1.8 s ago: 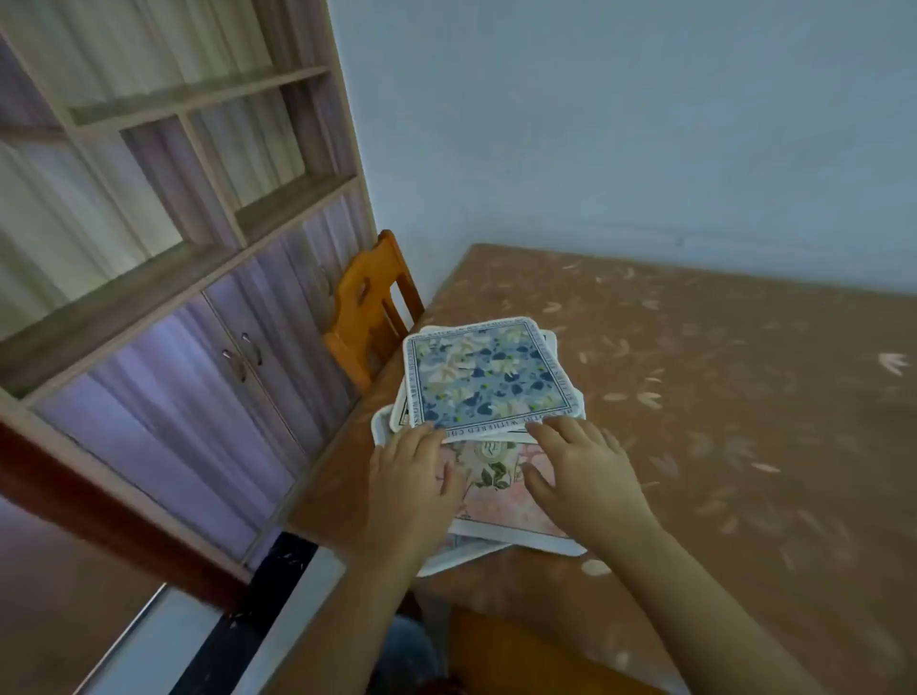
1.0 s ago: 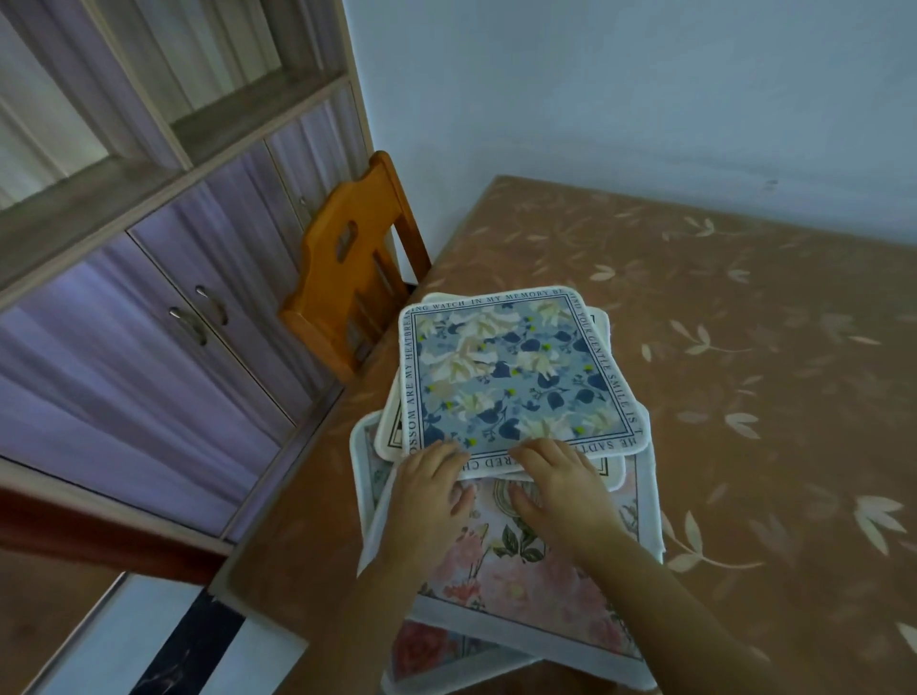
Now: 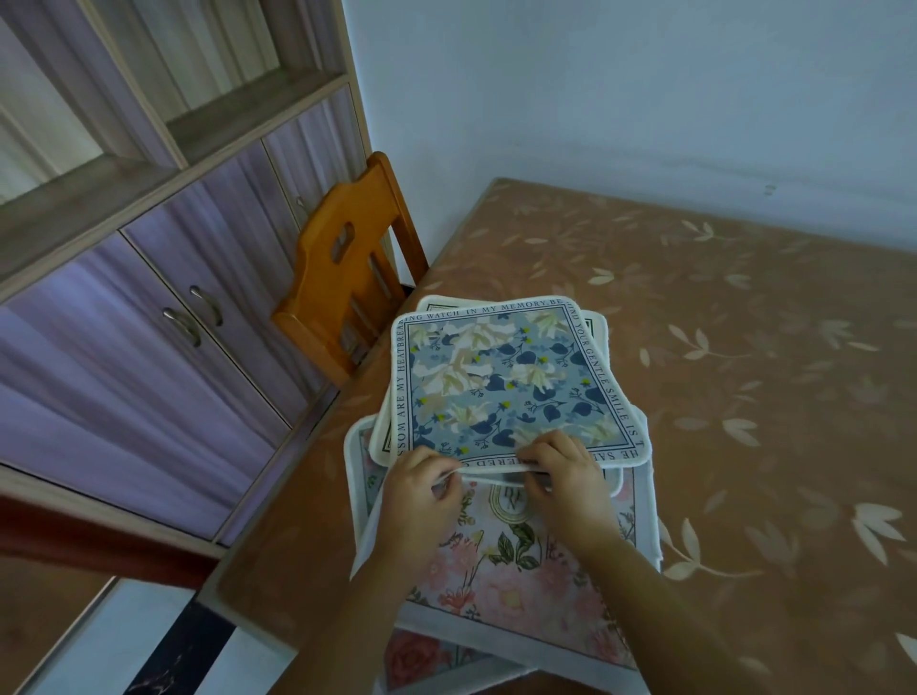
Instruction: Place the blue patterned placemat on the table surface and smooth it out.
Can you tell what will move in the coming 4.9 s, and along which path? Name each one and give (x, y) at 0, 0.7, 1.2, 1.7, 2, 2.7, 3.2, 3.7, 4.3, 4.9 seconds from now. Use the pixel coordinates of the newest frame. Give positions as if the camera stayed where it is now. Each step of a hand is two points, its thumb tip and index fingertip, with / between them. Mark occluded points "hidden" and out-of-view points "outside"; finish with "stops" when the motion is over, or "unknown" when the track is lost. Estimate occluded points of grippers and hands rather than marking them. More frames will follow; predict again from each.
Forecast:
blue floral placemat: (507, 381) (603, 528) outside outside outside outside outside outside outside outside
left hand: (454, 476)/(459, 468) (541, 661)/(547, 651) outside outside outside outside outside outside outside outside
right hand: (525, 477)/(520, 458) (677, 675)/(667, 658) outside outside outside outside outside outside outside outside

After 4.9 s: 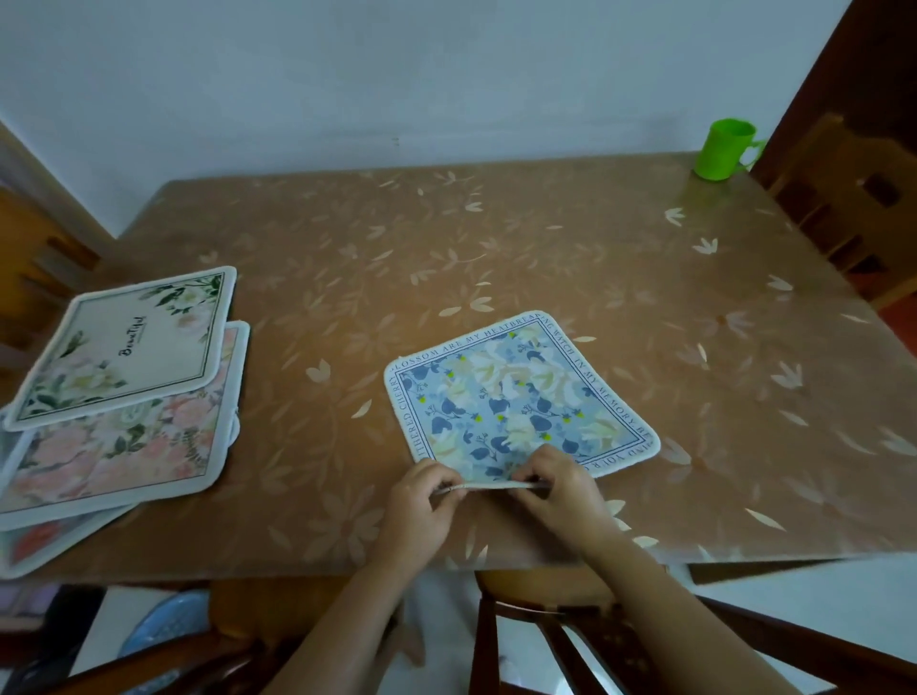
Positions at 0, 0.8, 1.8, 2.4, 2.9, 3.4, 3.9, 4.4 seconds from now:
blue floral placemat: (510, 401) (483, 409) (565, 398) (540, 394) (534, 401) (520, 402) (527, 402) (571, 408)
left hand: (459, 491)/(459, 489) (451, 490)/(454, 482) (550, 478)/(556, 473) (485, 463)/(487, 457) (502, 507)/(502, 501) (454, 515)/(458, 505) (485, 513)/(490, 511) (520, 506)/(520, 498)
right hand: (512, 487)/(514, 485) (509, 485)/(506, 484) (573, 488)/(578, 493) (566, 495)/(571, 496) (518, 505)/(526, 503) (582, 493)/(582, 475) (577, 492)/(587, 486) (644, 511)/(645, 502)

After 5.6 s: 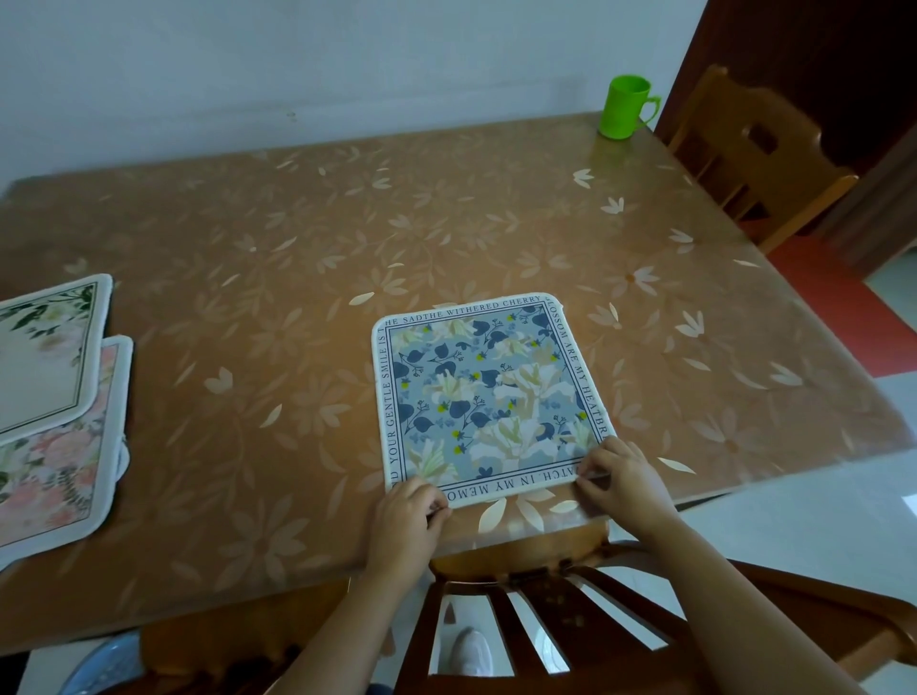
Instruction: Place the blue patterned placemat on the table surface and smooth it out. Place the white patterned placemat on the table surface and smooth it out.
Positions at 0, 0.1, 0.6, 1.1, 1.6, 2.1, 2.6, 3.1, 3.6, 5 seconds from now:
left hand: (451, 505)/(445, 506) (451, 505)/(446, 506) (457, 498)/(454, 466) (473, 450)/(462, 401) (458, 360)/(449, 326) (445, 334)/(429, 305) (457, 406)/(439, 367) (444, 502)/(444, 472) (219, 499)/(217, 460) outside
right hand: (578, 479)/(583, 473) (578, 479)/(583, 474) (570, 480)/(573, 461) (507, 464)/(508, 414) (468, 353)/(470, 312) (486, 320)/(513, 291) (497, 390)/(527, 355) (453, 470)/(474, 423) (281, 493)/(282, 456) outside

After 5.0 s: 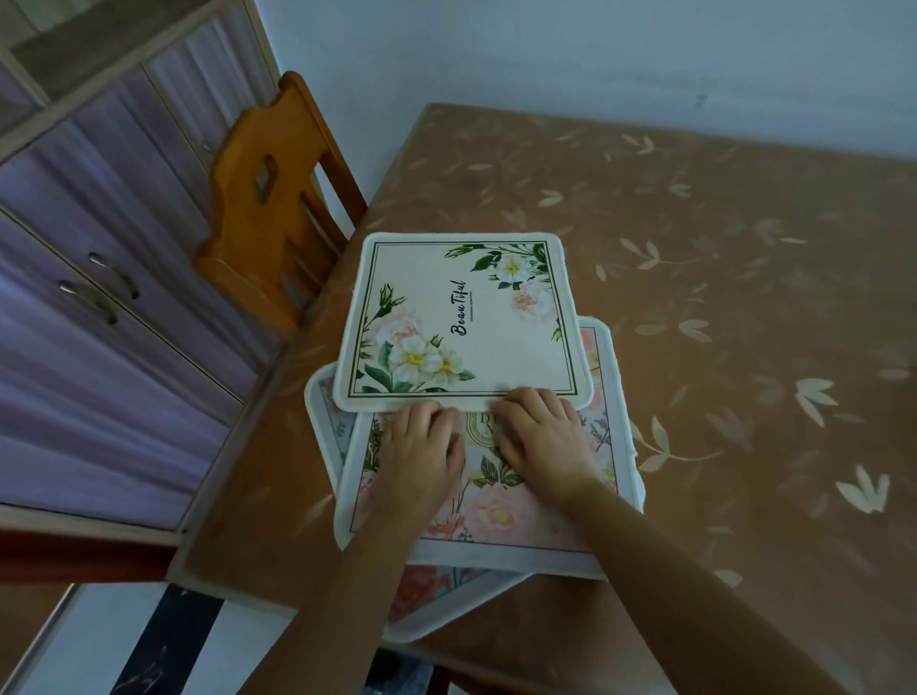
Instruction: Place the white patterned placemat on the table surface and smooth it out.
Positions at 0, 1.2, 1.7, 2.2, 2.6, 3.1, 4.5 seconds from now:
white floral "Beautiful" placemat: (461, 315) (468, 358) (496, 491) (751, 653) outside hidden hidden
left hand: (454, 442)/(448, 418) (464, 457)/(456, 454) (527, 643)/(525, 640) outside unknown
right hand: (497, 431)/(496, 408) (497, 462)/(500, 456) (572, 646)/(570, 647) outside unknown

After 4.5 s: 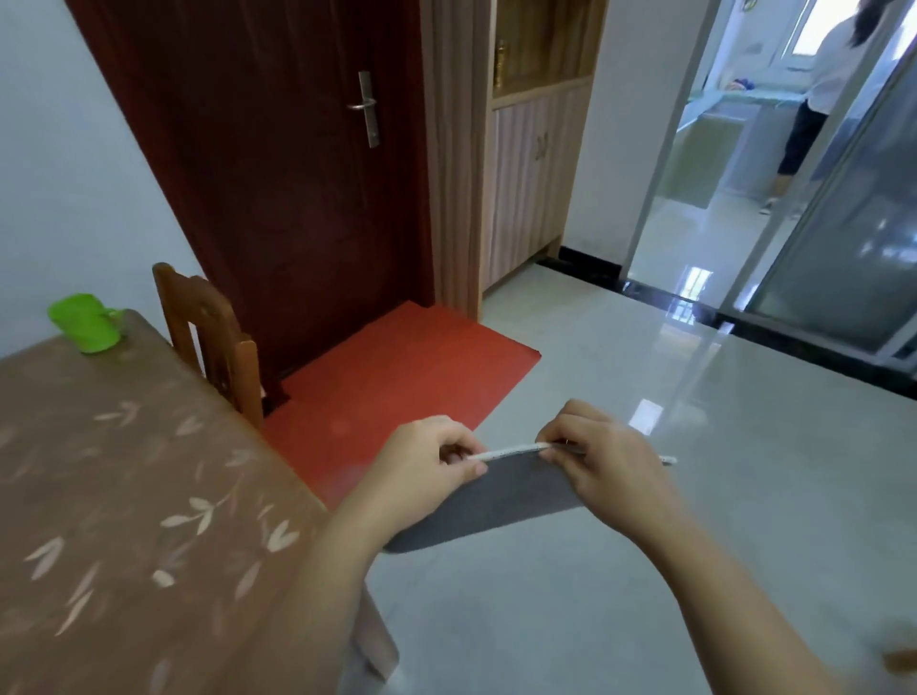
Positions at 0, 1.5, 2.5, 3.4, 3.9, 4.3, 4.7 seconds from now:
white floral "Beautiful" placemat: (502, 490) (270, 198) (12, 299) (44, 425) stops
left hand: (482, 462)/(490, 459) (237, 176)/(240, 175) outside (146, 415)/(140, 421) (143, 410)/(125, 418) (135, 403)/(133, 401) (132, 401)/(128, 401)
right hand: (547, 445)/(544, 450) (268, 166)/(266, 166) outside (119, 383)/(115, 385) (125, 377)/(121, 375) (132, 386)/(128, 385) (126, 387)/(122, 389)

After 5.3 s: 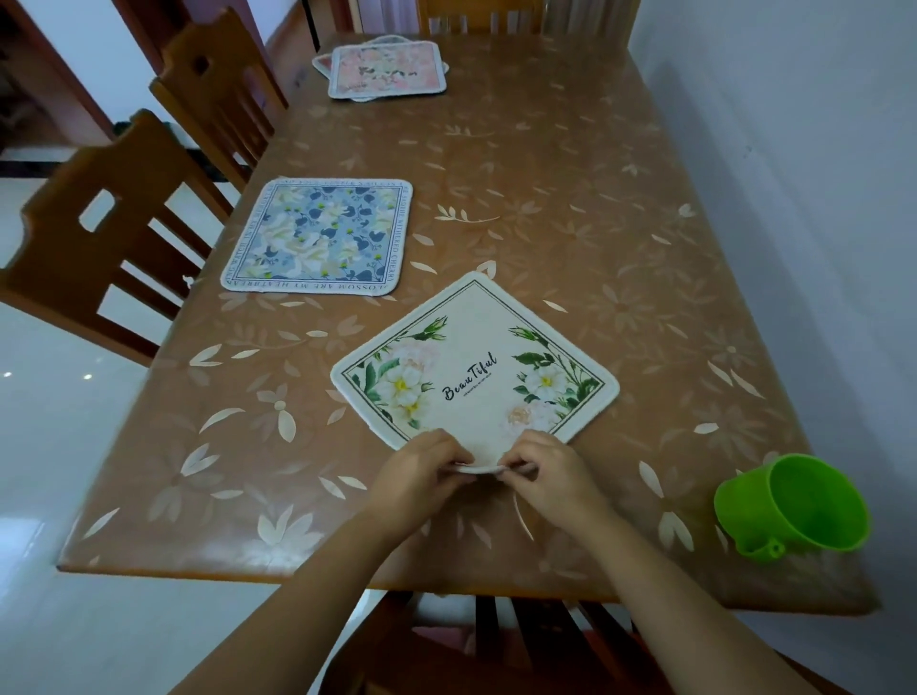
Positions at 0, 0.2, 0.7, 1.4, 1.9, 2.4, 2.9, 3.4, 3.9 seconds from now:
white floral "Beautiful" placemat: (471, 378) (463, 380) (456, 380) (525, 398) (523, 410) (524, 415) (524, 422) stops
left hand: (468, 471)/(466, 459) (462, 469)/(456, 468) (422, 478)/(418, 478) (436, 501)/(441, 500) (421, 518)/(426, 512) (428, 529)/(431, 518) (429, 532)/(430, 529) stops
right hand: (497, 470)/(501, 465) (467, 472)/(470, 468) (513, 455)/(512, 449) (557, 502)/(557, 498) (595, 521)/(592, 518) (602, 529)/(598, 526) (609, 543)/(607, 540) (617, 543)/(615, 544) (618, 542)/(615, 543)

